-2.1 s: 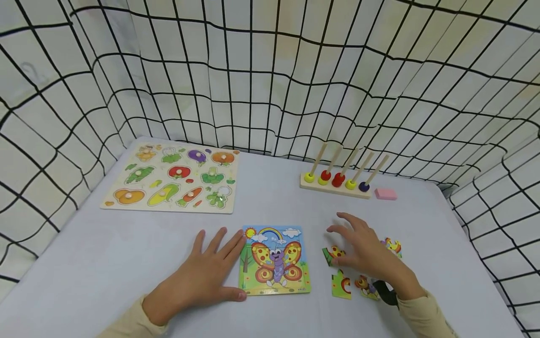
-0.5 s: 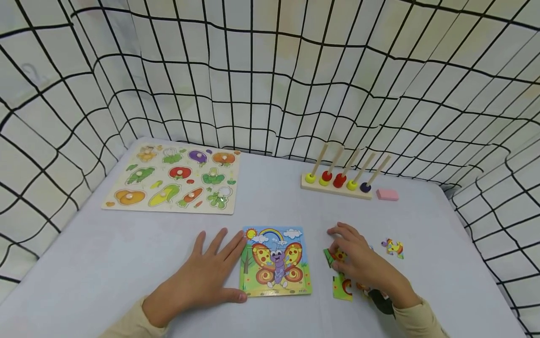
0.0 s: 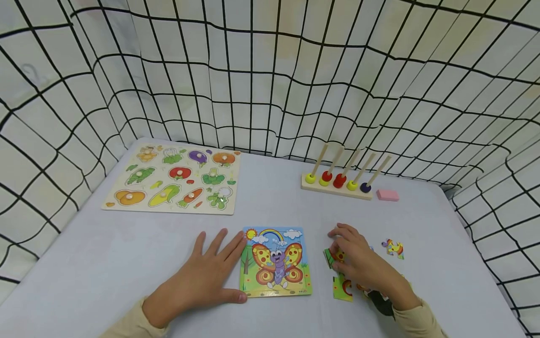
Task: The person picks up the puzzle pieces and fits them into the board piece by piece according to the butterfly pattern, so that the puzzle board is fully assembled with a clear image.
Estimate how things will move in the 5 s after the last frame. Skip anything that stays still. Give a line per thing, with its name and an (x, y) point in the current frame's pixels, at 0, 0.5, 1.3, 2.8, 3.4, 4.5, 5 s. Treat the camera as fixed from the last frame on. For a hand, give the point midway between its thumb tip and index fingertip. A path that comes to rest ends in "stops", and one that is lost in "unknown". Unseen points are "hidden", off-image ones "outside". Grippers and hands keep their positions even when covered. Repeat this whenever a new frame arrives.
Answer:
jigsaw piece with tree and spotted wing: (334, 256) (334, 257) (334, 260) (258, 253) (256, 256) stops
right hand: (321, 261) (320, 260) (321, 249) (256, 248) (250, 250) stops

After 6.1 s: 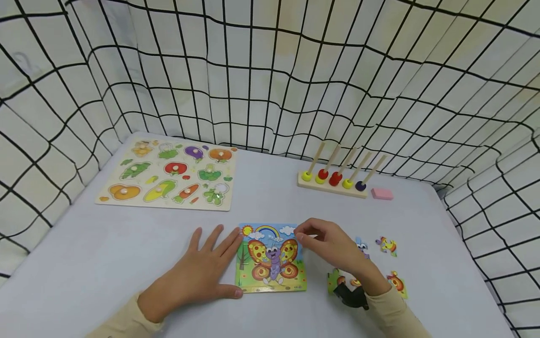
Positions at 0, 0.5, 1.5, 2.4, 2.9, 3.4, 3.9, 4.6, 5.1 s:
jigsaw piece with purple butterfly face: (362, 246) (361, 248) (361, 251) (361, 248) (360, 246) (359, 246) (357, 242) (358, 248) (339, 247)
right hand: (285, 236) (315, 226) (341, 241) (340, 250) (339, 249) (337, 249) (340, 241) (342, 240) (324, 237)

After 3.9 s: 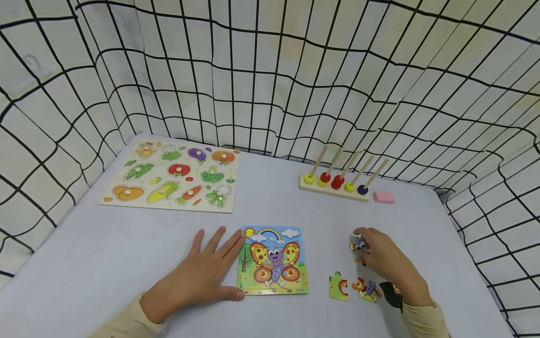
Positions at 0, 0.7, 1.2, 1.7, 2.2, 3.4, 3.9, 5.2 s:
jigsaw piece with purple butterfly face: (359, 246) (361, 251) (341, 251) (303, 251) (279, 254) stops
right hand: (342, 244) (344, 244) (326, 240) (287, 241) (270, 240) (264, 249) (265, 250) (300, 242)

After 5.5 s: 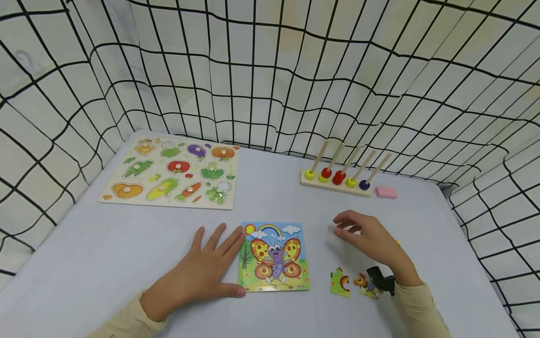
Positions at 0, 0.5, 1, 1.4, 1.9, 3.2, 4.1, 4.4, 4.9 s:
jigsaw piece with yellow wing and purple tab: hidden hidden hidden (390, 243) (390, 242) (389, 242) (392, 242) (392, 241) (372, 233)
right hand: (323, 227) (348, 222) (368, 231) (371, 239) (370, 245) (368, 244) (377, 242) (377, 240) (362, 229)

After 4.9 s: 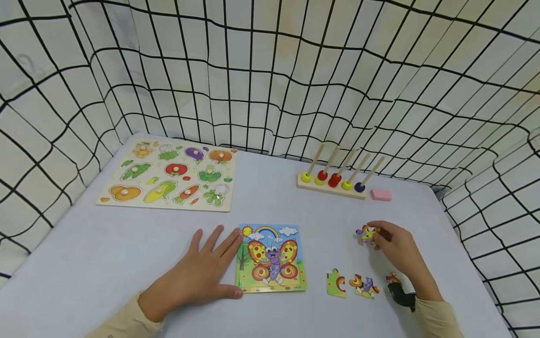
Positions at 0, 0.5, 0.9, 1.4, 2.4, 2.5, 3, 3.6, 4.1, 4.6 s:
jigsaw piece with yellow wing and purple tab: (367, 234) (335, 229) (316, 238) (296, 247) (286, 251) stops
right hand: (358, 231) (327, 225) (307, 235) (288, 242) (275, 248) stops

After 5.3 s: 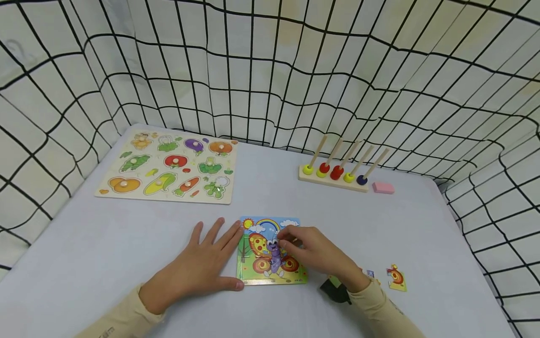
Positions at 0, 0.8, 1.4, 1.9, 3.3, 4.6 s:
right hand: (267, 242) (262, 259) (295, 248) (317, 255) (320, 269) (318, 273)

